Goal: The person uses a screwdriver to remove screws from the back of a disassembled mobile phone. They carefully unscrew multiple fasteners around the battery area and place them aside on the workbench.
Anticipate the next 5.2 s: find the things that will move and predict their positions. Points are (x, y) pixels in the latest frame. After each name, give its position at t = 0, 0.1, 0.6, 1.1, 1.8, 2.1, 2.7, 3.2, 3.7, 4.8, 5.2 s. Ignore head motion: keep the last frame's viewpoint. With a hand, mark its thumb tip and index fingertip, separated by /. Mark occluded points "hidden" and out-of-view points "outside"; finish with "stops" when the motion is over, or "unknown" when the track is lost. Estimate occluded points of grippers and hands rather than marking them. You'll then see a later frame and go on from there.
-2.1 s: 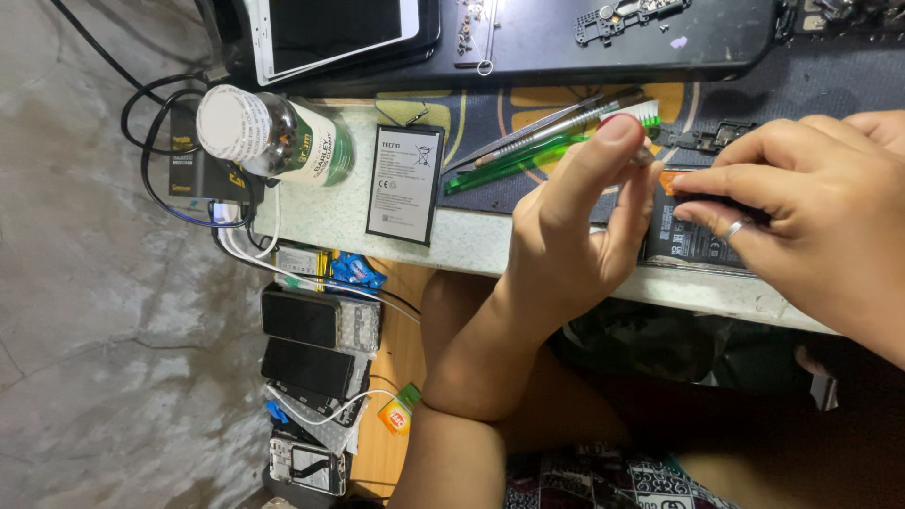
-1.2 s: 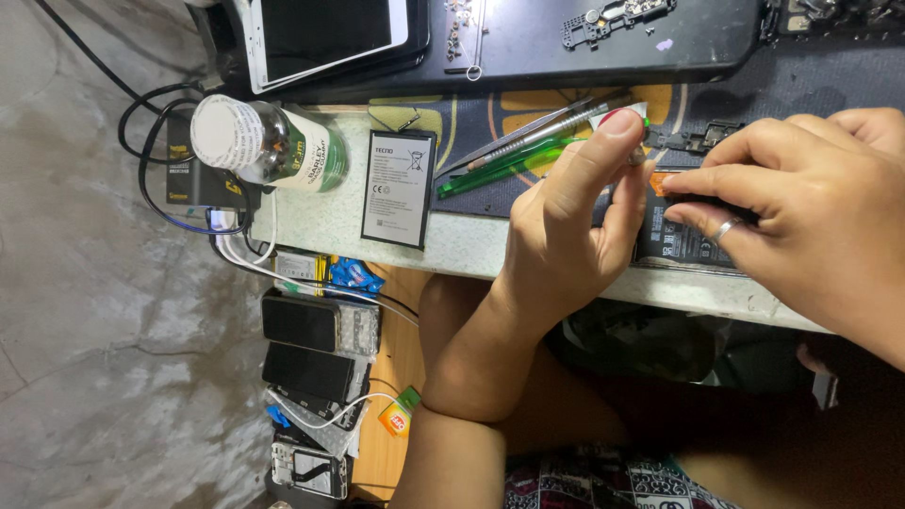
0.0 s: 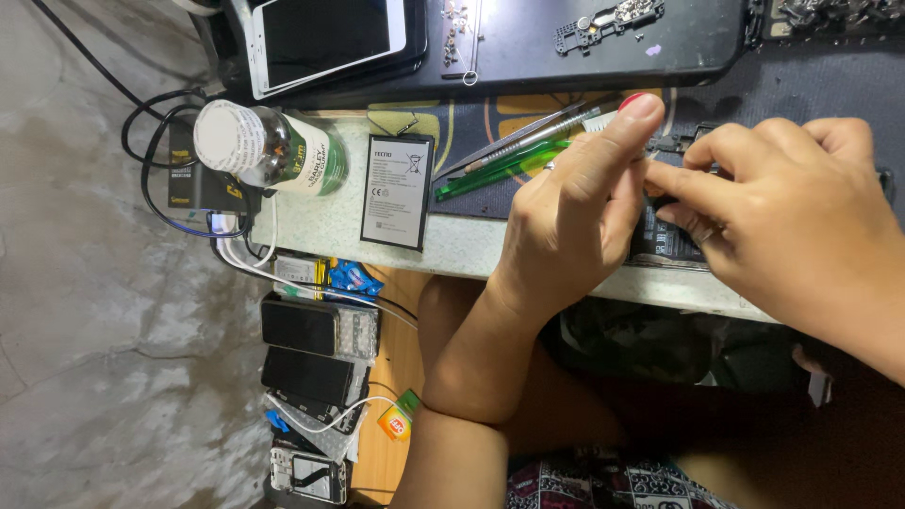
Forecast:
silver precision screwdriver with red cap: (641, 130) (636, 130) (636, 138) (647, 143) (649, 137) (652, 139) (658, 143) (653, 142) (648, 130) (659, 139) (655, 132)
left hand: (640, 148)/(629, 102) (643, 150)/(626, 103) (663, 146)/(634, 119) (651, 150)/(636, 108) (656, 144)/(637, 104) (668, 149)/(661, 114) (677, 155)/(655, 97) (664, 150)/(652, 100) (661, 154)/(641, 99) (661, 146)/(655, 113) (645, 154)/(634, 111)
right hand: (685, 209)/(656, 175) (687, 206)/(656, 179) (681, 204)/(680, 195) (680, 211)/(664, 189) (682, 218)/(670, 196) (680, 205)/(678, 199) (679, 204)/(674, 198) (678, 202)/(670, 194) (720, 226)/(650, 206) (709, 250)/(656, 209) (703, 246)/(654, 204)

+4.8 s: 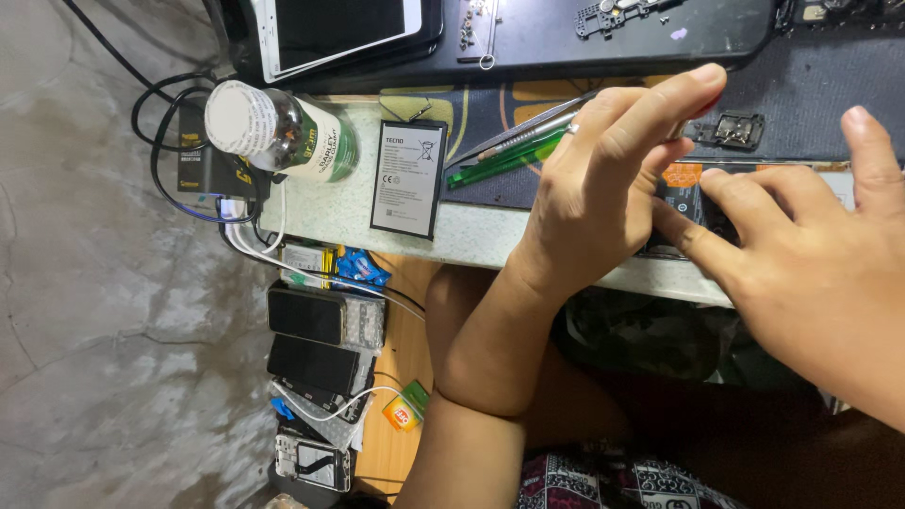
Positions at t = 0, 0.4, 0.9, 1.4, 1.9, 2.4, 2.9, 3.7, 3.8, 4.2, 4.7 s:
silver precision screwdriver with red cap: (679, 127) (676, 120) (634, 166) (636, 168) (638, 165) (640, 159) (636, 158) (602, 234) (604, 235) stops
left hand: (679, 136)/(678, 98) (663, 143)/(655, 97) (647, 176)/(631, 141) (651, 178)/(636, 138) (650, 179)/(636, 136) (652, 176)/(639, 133) (648, 177)/(630, 132) (644, 223)/(532, 259) (646, 221)/(534, 256) (655, 235)/(548, 260) (664, 234)/(555, 252)
right hand: (724, 244)/(671, 201) (718, 239)/(668, 197) (766, 131)/(760, 118) (726, 140)/(725, 128) (724, 135)/(743, 134) (808, 106)/(816, 114) (822, 100)/(822, 105) (731, 156)/(703, 176) (726, 160)/(696, 178) (724, 162)/(698, 187) (734, 156)/(703, 177)

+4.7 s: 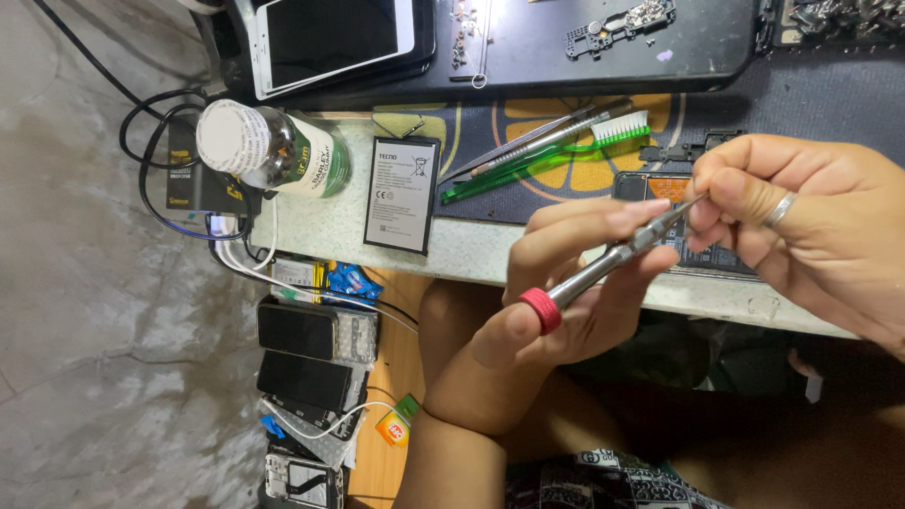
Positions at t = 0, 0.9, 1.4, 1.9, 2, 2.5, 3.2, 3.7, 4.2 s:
silver precision screwdriver with red cap: (609, 260) (604, 239) (597, 238) (619, 205) (628, 203) (635, 198) (598, 202) (601, 199) (611, 199)
left hand: (663, 253)/(559, 277) (647, 227)/(533, 257) (640, 229)/(526, 259) (640, 213)/(602, 190) (644, 215)/(620, 193) (646, 211)/(628, 188) (622, 213)/(585, 175) (623, 209)/(583, 179) (625, 210)/(589, 183)
right hand: (727, 171)/(697, 191) (735, 165)/(698, 178) (748, 159)/(717, 154) (705, 275)/(692, 221) (703, 282)/(684, 222) (702, 281)/(681, 220) (682, 287)/(676, 223) (662, 276)/(672, 220) (661, 280)/(674, 218)

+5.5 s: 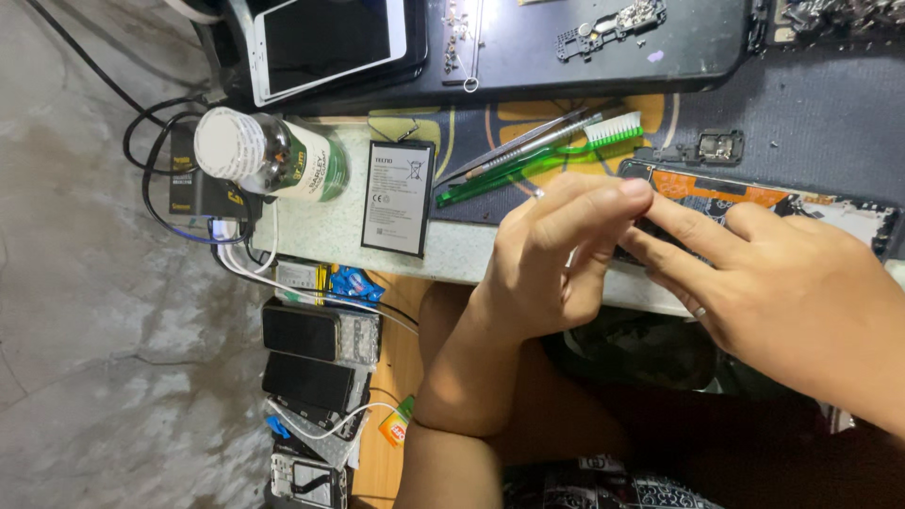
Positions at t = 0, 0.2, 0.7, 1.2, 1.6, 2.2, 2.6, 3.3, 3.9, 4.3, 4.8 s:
silver precision screwdriver with red cap: (631, 205) (627, 199) (627, 207) (617, 210) (616, 209) (615, 201) (624, 212) (614, 190) (621, 190) (629, 189) (635, 189)
opened phone with black battery and orange tab: (747, 229) (746, 228) (748, 230) (751, 231) (744, 230) (732, 234) (732, 237) (706, 241) stops
right hand: (678, 280)/(636, 229) (681, 279)/(649, 238) (696, 281)/(641, 229) (688, 279)/(642, 234) (698, 281)/(631, 231) (690, 286)/(633, 241) (675, 283)/(643, 231) (732, 138)/(730, 122) (718, 131)/(730, 130) (736, 145)/(743, 136) (727, 131)/(745, 138)

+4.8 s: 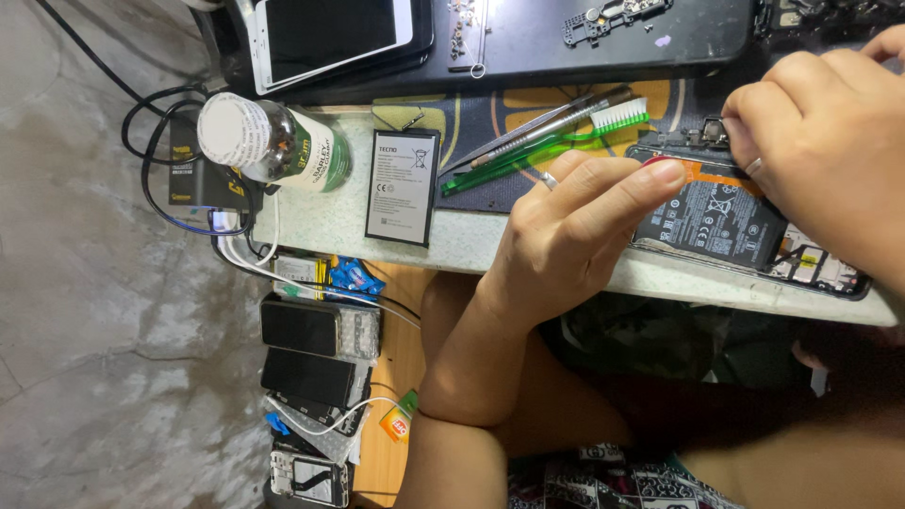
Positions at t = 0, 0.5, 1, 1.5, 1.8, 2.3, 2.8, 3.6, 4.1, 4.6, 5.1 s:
silver precision screwdriver with red cap: (658, 171) (625, 168) (600, 188) (612, 254) (614, 258) (617, 262) (612, 261) (611, 251) (605, 231) (614, 201) (630, 194)
left hand: (656, 194)/(668, 166) (650, 189)/(628, 146) (635, 198)/(574, 161) (660, 253)/(554, 263) (667, 270)/(570, 270) (681, 255)/(575, 271) (677, 302)/(635, 252) (658, 245)/(579, 248) (643, 225)/(538, 242) (629, 219)/(605, 186) (650, 211)/(626, 180)
right hand: (736, 118)/(754, 125) (787, 89)/(798, 83) (776, 137)/(788, 79) (741, 164)/(722, 131) (735, 168)/(708, 132) (726, 176)/(702, 134) (717, 180)/(713, 141) (729, 172)/(732, 143) (729, 161)/(717, 144) (675, 267)/(660, 194) (664, 257)/(661, 185)

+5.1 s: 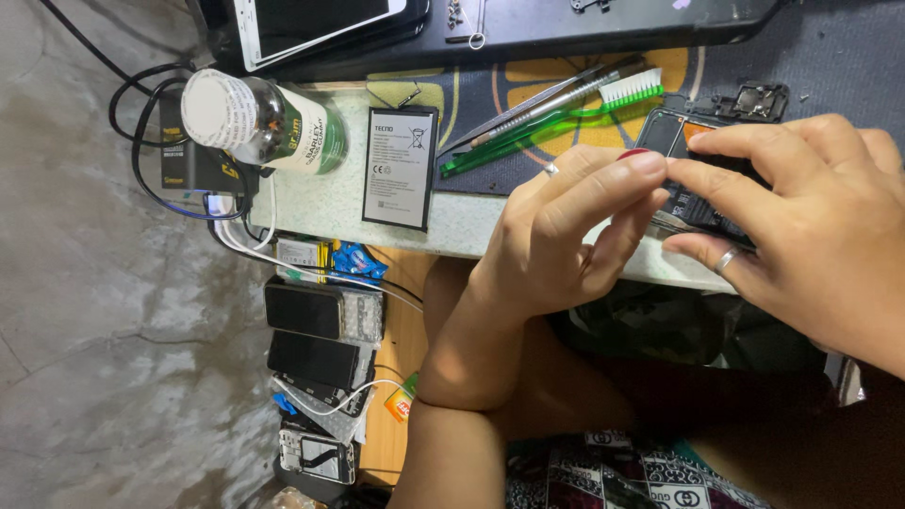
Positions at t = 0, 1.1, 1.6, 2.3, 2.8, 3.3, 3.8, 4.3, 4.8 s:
silver precision screwdriver with red cap: (643, 174) (709, 187) (716, 190) (710, 186) (717, 181) (725, 173) (692, 171) (722, 179) (713, 189)
opened phone with black battery and orange tab: (761, 199) (794, 197) (801, 188) (818, 189) (854, 184) (855, 182) (847, 182) (849, 184) (836, 193)
left hand: (665, 192)/(639, 158) (707, 196)/(733, 164) (695, 204)/(735, 179) (691, 203)/(711, 177) (707, 192)/(745, 159) (717, 214)/(729, 172) (699, 179)/(722, 141) (702, 198)/(754, 164) (695, 198)/(735, 163)
right hand: (678, 242)/(678, 164) (700, 242)/(701, 182) (688, 246)/(704, 182) (693, 242)/(703, 184) (689, 248)/(698, 178) (701, 247)/(700, 178) (688, 252)/(693, 181) (693, 251)/(706, 176) (714, 247)/(719, 191)

